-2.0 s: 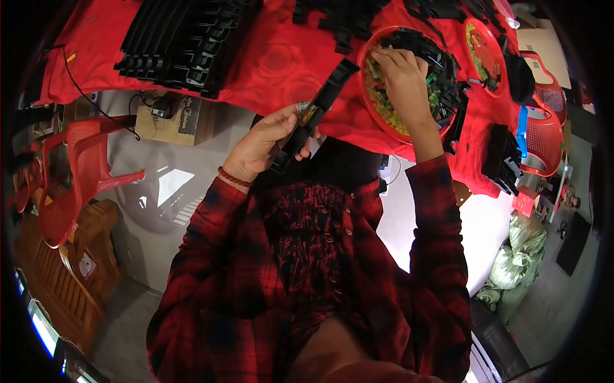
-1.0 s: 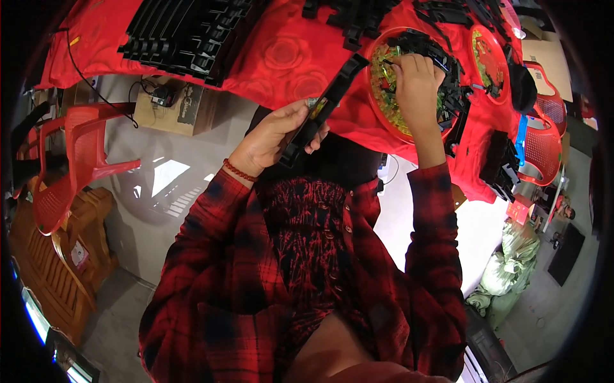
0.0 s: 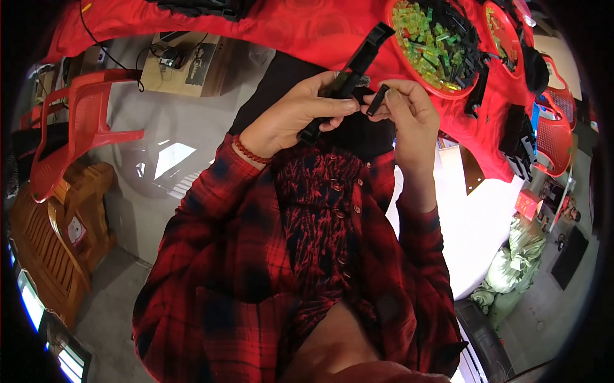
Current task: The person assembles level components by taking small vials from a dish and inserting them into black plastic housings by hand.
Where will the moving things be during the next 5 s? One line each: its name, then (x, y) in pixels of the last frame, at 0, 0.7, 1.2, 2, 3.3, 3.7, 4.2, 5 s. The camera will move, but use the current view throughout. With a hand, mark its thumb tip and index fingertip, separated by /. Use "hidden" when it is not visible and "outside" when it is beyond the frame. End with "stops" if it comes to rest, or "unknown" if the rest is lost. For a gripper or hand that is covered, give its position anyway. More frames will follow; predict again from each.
long black plastic level housing: (345, 82) (341, 116) (329, 113) (333, 118) (339, 132) stops
small black plastic insert: (377, 100) (366, 134) (355, 135) (362, 133) (343, 125) hidden hidden hidden
left hand: (353, 101)/(360, 88) (351, 137)/(356, 121) (342, 135)/(335, 121) (317, 108)/(346, 118) (323, 124)/(345, 122) (327, 123)/(348, 124) (339, 134)/(350, 137) (335, 137)/(342, 137)
right hand: (391, 90)/(381, 81) (377, 130)/(371, 121) (369, 134)/(368, 128) (380, 130)/(373, 122) (343, 122)/(349, 123) (345, 120)/(350, 121) (345, 123)/(351, 123) (376, 130)/(379, 117)

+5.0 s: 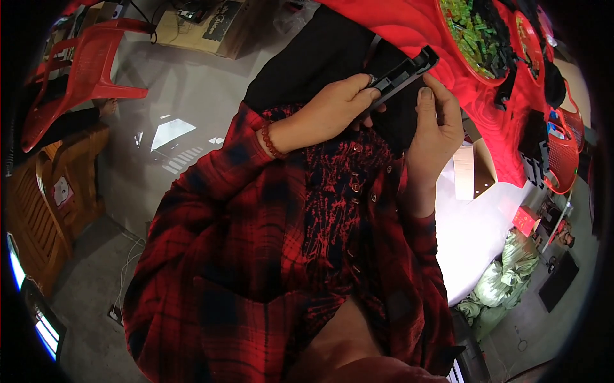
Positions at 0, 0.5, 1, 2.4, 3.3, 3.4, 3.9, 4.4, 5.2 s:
long black plastic level housing: (381, 91) (384, 90) (386, 95) (392, 101) (395, 107) (395, 108) (394, 122) (409, 96) (383, 44)
left hand: (375, 94)/(380, 98) (375, 94)/(380, 99) (381, 99)/(385, 100) (385, 105)/(389, 104) (393, 110)/(386, 98) (390, 110)/(383, 91) (390, 122)/(385, 95) (375, 67)/(380, 62) (382, 40)/(397, 42)
right hand: (422, 92)/(426, 79) (428, 94)/(432, 76) (403, 95)/(421, 74) (404, 105)/(426, 84) (456, 93)/(443, 68) (450, 91)/(442, 73) (444, 108)/(446, 98) (480, 93)/(465, 82) (420, 92)/(432, 88)

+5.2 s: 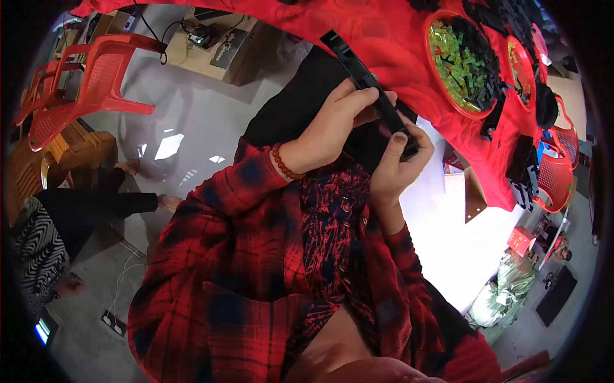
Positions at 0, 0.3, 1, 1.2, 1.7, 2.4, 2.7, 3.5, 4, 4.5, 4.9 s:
long black plastic level housing: (370, 91) (380, 67) (400, 52) (401, 52) (402, 53) (404, 68) (402, 62) (404, 61) (407, 69) (392, 64) (392, 62)
left hand: (368, 88)/(384, 89) (386, 62)/(390, 58) (404, 55)/(384, 34) (404, 61)/(387, 42) (397, 60)/(383, 50) (400, 71)/(395, 62) (401, 68)/(397, 58) (398, 69)/(380, 52) (382, 28)/(403, 48) (393, 67)/(391, 52) (381, 70)/(383, 58)
right hand: (401, 135)/(414, 130) (370, 125)/(389, 107) (462, 26)/(446, 21) (445, 17)/(426, 14) (452, 26)/(436, 19) (457, 34)/(441, 31) (454, 33)/(439, 29) (454, 40)/(447, 27) (465, 34)/(449, 30) (443, 34)/(430, 42) (451, 35)/(436, 35)

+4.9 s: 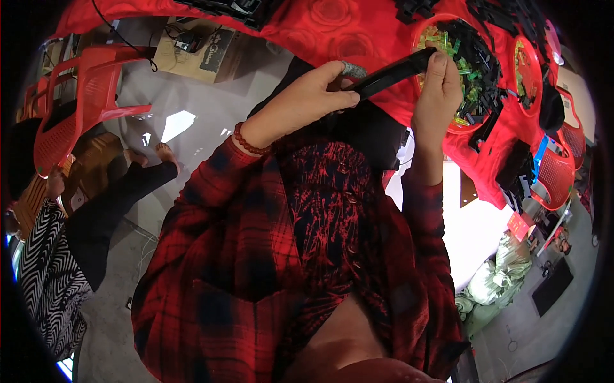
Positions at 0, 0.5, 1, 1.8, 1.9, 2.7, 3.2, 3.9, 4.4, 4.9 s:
long black plastic level housing: (369, 86) (359, 91) (363, 58) (361, 83) (366, 90) (362, 100) (366, 108) (359, 90) (359, 98) (340, 107)
left hand: (355, 98)/(362, 78) (336, 82)/(347, 49) (346, 61)/(354, 55) (357, 80)/(368, 83) (362, 88)/(370, 92) (360, 102)/(365, 104) (365, 108)/(372, 110) (359, 100)/(362, 93) (356, 118)/(354, 86) (317, 43)/(348, 59)
right hand: (438, 55)/(423, 52) (405, 104)/(402, 91) (390, 96)/(393, 86) (406, 79)/(407, 65) (428, 66)/(420, 49) (410, 72)/(402, 53) (417, 76)/(410, 61) (363, 87)/(378, 60) (359, 90)/(366, 70) (339, 115)/(344, 93)

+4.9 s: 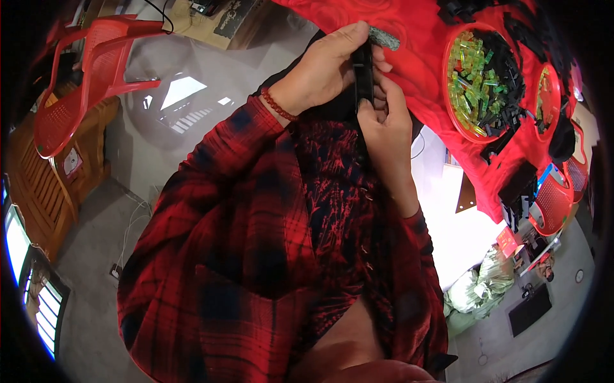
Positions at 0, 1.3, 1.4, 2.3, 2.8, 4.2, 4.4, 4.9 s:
long black plastic level housing: (365, 91) (364, 101) (365, 101) (398, 61) (400, 60) (381, 66) (382, 68) (379, 72)
left hand: (353, 21)/(382, 43) (373, 41)/(380, 59) (376, 47)/(383, 64) outside/(428, 4) (387, 47)/(390, 64) (383, 69)/(376, 69) (384, 67)/(374, 69) (381, 76)/(367, 72)
right hand: (363, 100)/(371, 78) (361, 106)/(358, 98) (361, 110)/(358, 101) (397, 75)/(408, 56) (415, 54)/(415, 51) (395, 61)/(397, 62) (394, 67)/(397, 65) (391, 73)/(396, 72)

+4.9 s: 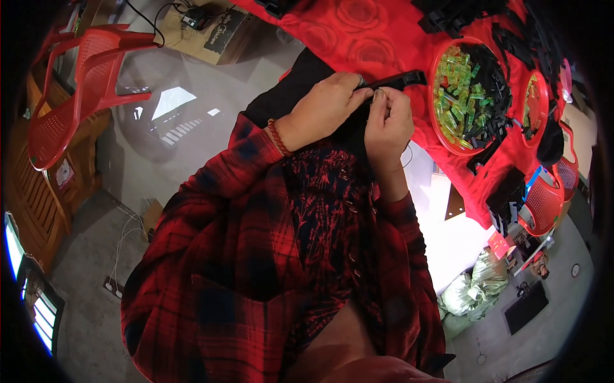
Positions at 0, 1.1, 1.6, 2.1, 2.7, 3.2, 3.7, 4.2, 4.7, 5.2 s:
long black plastic level housing: (366, 91) (371, 103) (369, 106) (372, 106) (378, 108) (385, 109) (379, 109) (376, 120) (383, 115) (377, 103)
left hand: (368, 94)/(355, 91) (372, 103)/(361, 106) (372, 107)/(360, 111) (370, 107)/(364, 105) (378, 111)/(373, 110) (378, 116)/(383, 120) (380, 111)/(376, 112) (378, 118)/(373, 120) (373, 119)/(391, 114) (376, 114)/(383, 90)
right hand: (378, 92)/(382, 90) (380, 112)/(383, 99) (410, 119)/(422, 101) (417, 94)/(431, 77) (428, 93)/(438, 71) (434, 80)/(438, 63) (427, 84)/(429, 61) (425, 102)/(429, 78) (429, 87)/(432, 67) (379, 99)/(404, 73)

